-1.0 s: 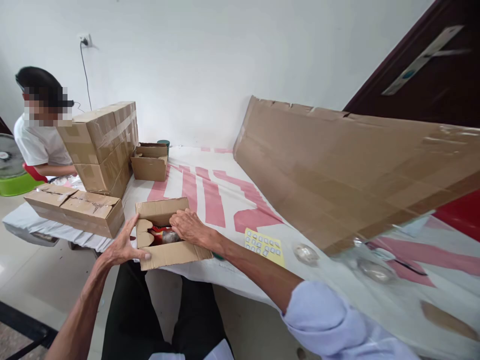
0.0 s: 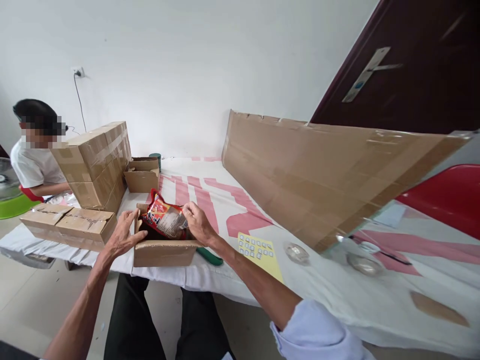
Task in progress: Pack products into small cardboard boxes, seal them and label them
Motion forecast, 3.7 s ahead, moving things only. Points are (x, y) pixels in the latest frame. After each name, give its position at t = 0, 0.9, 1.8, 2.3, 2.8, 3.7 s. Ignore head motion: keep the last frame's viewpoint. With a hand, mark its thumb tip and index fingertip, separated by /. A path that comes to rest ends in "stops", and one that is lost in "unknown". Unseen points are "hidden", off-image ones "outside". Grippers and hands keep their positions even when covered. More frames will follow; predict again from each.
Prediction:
red snack packet: (166, 218) (160, 203) (155, 202) (154, 193) (155, 173) (157, 182)
left hand: (146, 233)/(143, 211) (140, 200)/(143, 195) (138, 201)/(139, 203) (133, 190)/(136, 200) (123, 175)/(130, 186) (139, 181)/(141, 183)
right hand: (182, 209)/(183, 215) (181, 186)/(179, 191) (166, 198)/(168, 202) (167, 189)/(169, 191) (175, 172)/(180, 172) (170, 183)/(172, 180)

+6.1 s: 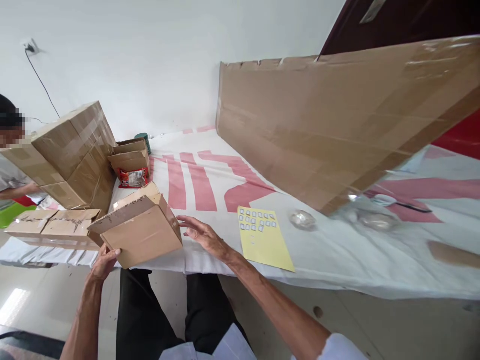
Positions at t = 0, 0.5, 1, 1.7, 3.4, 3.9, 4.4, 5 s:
small cardboard box with notched flaps: (139, 230) (158, 235) (167, 219) hidden (129, 174) stops
small taped cardboard box: (69, 228) (69, 228) (69, 228) (69, 228) (69, 228) (93, 233) (147, 237) (149, 241)
green utility knife: (207, 243) (207, 243) hidden hidden (202, 233) stops
left hand: (120, 249)/(124, 235) (135, 263)/(129, 223) (138, 255)/(131, 237) (146, 230)/(139, 214) unknown

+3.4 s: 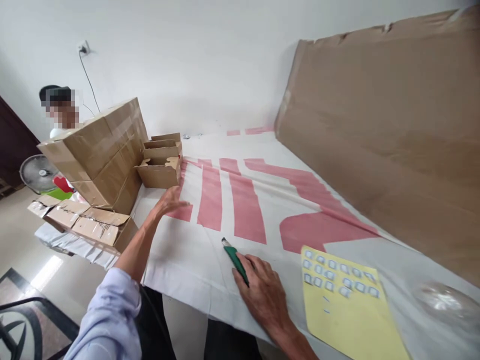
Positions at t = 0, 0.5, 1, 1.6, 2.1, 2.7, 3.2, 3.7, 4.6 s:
small taped cardboard box: (104, 229) (108, 235) (158, 266) (155, 269) (154, 273) (169, 269) (163, 278) (163, 288) (165, 291)
green utility knife: (236, 262) (233, 257) (234, 259) (234, 261) (230, 267) (244, 292) stops
small white label sticker: hidden hidden hidden hidden hidden hidden (157, 251) (174, 247) (178, 246)
right hand: (237, 267)/(234, 254) (236, 264)/(233, 253) (237, 265)/(233, 254) (238, 267)/(233, 255) (224, 264)/(218, 250) (231, 263)/(226, 249) (223, 260)/(218, 246) (173, 240)/(177, 248) (175, 243)/(173, 245)

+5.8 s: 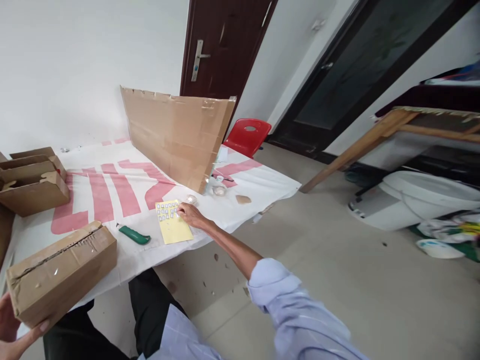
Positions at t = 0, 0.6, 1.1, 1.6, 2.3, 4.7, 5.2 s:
small taped cardboard box: (72, 270) (59, 281) (68, 282) (75, 282) (80, 283) hidden hidden
right hand: (179, 213)/(180, 215) (178, 216)/(176, 217) (177, 218)/(176, 224) (138, 245)/(141, 240) (139, 238)/(138, 240) (195, 189)/(192, 193) (191, 200)/(187, 199)

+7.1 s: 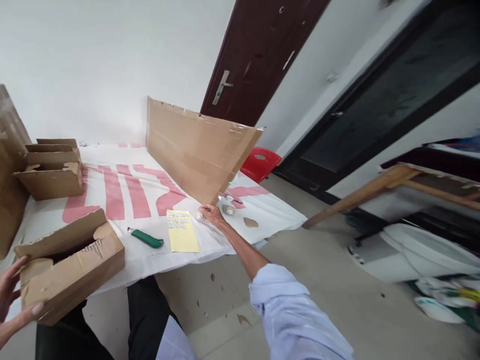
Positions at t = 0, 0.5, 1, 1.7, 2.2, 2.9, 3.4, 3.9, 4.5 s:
small clear tape roll: hidden (197, 219) (176, 235) (134, 289) (144, 290) (157, 284) (200, 223) (203, 223) (207, 221)

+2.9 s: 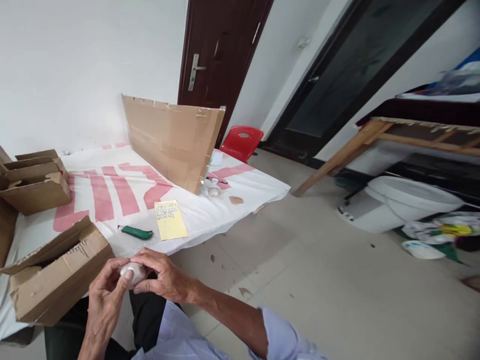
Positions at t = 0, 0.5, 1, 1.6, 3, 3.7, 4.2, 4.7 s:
small taped cardboard box: (59, 270) (59, 270) (71, 276) (72, 279) (81, 277) (86, 271) stops
small clear tape roll: (133, 273) (183, 212) (185, 211) stops
purple tissue pack: hidden hidden hidden (78, 273) hidden (19, 224) (52, 221) (53, 224)
left hand: (130, 271)/(130, 265) (82, 290)/(81, 279) (27, 299)/(31, 277) (45, 303)/(36, 269) (54, 324)/(32, 276) (8, 234)/(13, 221) (44, 234)/(51, 221) (41, 235)/(55, 226)
right hand: (128, 298)/(125, 266) (180, 217)/(180, 210) (176, 203)/(176, 198) (105, 285)/(108, 287) unknown

